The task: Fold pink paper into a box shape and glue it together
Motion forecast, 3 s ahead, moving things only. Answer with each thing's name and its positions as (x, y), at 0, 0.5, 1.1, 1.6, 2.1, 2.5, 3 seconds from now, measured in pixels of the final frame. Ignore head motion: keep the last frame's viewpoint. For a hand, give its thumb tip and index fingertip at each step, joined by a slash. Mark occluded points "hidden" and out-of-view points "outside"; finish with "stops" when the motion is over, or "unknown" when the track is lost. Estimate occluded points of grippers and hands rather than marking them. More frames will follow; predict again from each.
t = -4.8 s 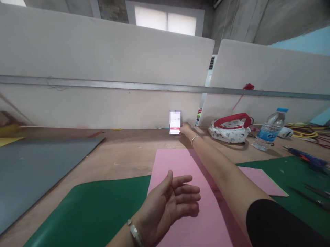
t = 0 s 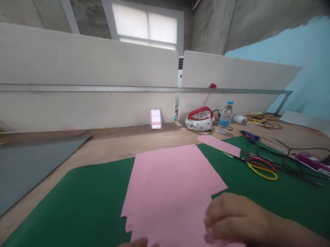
pink paper sheet with a small smudge: (173, 220) (241, 185) (233, 190) stops
stack of pink paper sheets: (173, 175) (167, 177) (166, 180) (166, 180) (166, 180) (168, 176) (161, 154)
right hand: (221, 241)/(210, 240) (245, 207)/(225, 200) (193, 215)/(191, 219) outside outside (187, 200)/(179, 194) (174, 172)/(172, 174)

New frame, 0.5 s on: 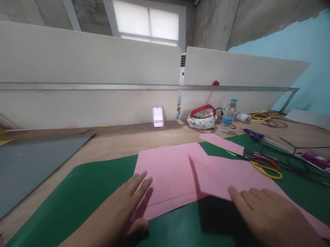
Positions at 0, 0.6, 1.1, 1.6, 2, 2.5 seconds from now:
pink paper sheet with a small smudge: (245, 184) (237, 189) stops
stack of pink paper sheets: (170, 175) (168, 177) (168, 177) (168, 177) (171, 173) (163, 152)
left hand: (141, 225)/(151, 186) (139, 188)/(143, 171) outside outside (157, 214)/(162, 191) (153, 175)/(157, 167)
right hand: (249, 206)/(229, 198) (196, 213)/(194, 216) outside outside (190, 197)/(182, 192) (176, 170)/(175, 171)

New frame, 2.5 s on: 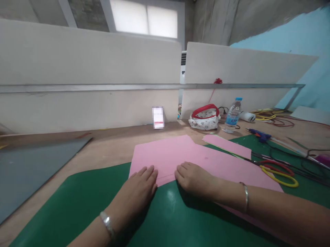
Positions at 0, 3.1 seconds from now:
pink paper sheet with a small smudge: (237, 177) (185, 240)
left hand: (155, 184)/(159, 174) outside/(185, 232)
right hand: (180, 178)/(178, 179) (193, 236)/(182, 195)

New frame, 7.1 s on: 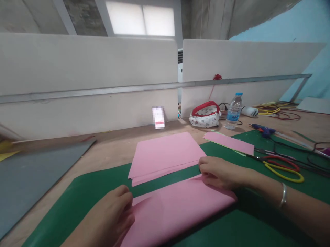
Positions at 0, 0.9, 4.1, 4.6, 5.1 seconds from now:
pink paper sheet with a small smudge: (175, 209) (182, 211) (171, 208) (168, 205) (172, 206)
right hand: (206, 180)/(209, 181) (208, 182)/(214, 185) (224, 206)/(229, 217) (222, 209)/(228, 221) (225, 206)/(228, 218)

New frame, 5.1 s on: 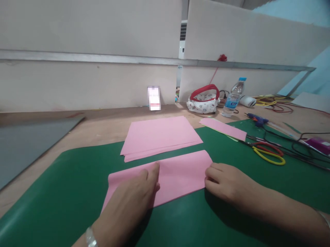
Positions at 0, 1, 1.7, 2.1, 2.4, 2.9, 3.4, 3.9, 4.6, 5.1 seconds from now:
pink paper sheet with a small smudge: (162, 180) (159, 180) (164, 178) (157, 182) (163, 181) (161, 181) (176, 173) (174, 185) (168, 194) (163, 182)
left hand: (151, 183)/(157, 173) (163, 193)/(163, 166) (163, 192)/(163, 166) (184, 201)/(179, 166) (140, 195)/(139, 169) (125, 188)/(127, 166) (172, 175)/(174, 156) (171, 166)/(163, 174) (187, 168)/(181, 169) (118, 172)/(96, 185)
right hand: (213, 181)/(213, 190) (177, 177)/(164, 159) (209, 158)/(198, 146) (192, 172)/(181, 159) (197, 172)/(182, 159) (192, 167)/(188, 168) (197, 163)/(196, 159) (203, 156)/(210, 161) (200, 157)/(200, 162) (203, 151)/(204, 156)

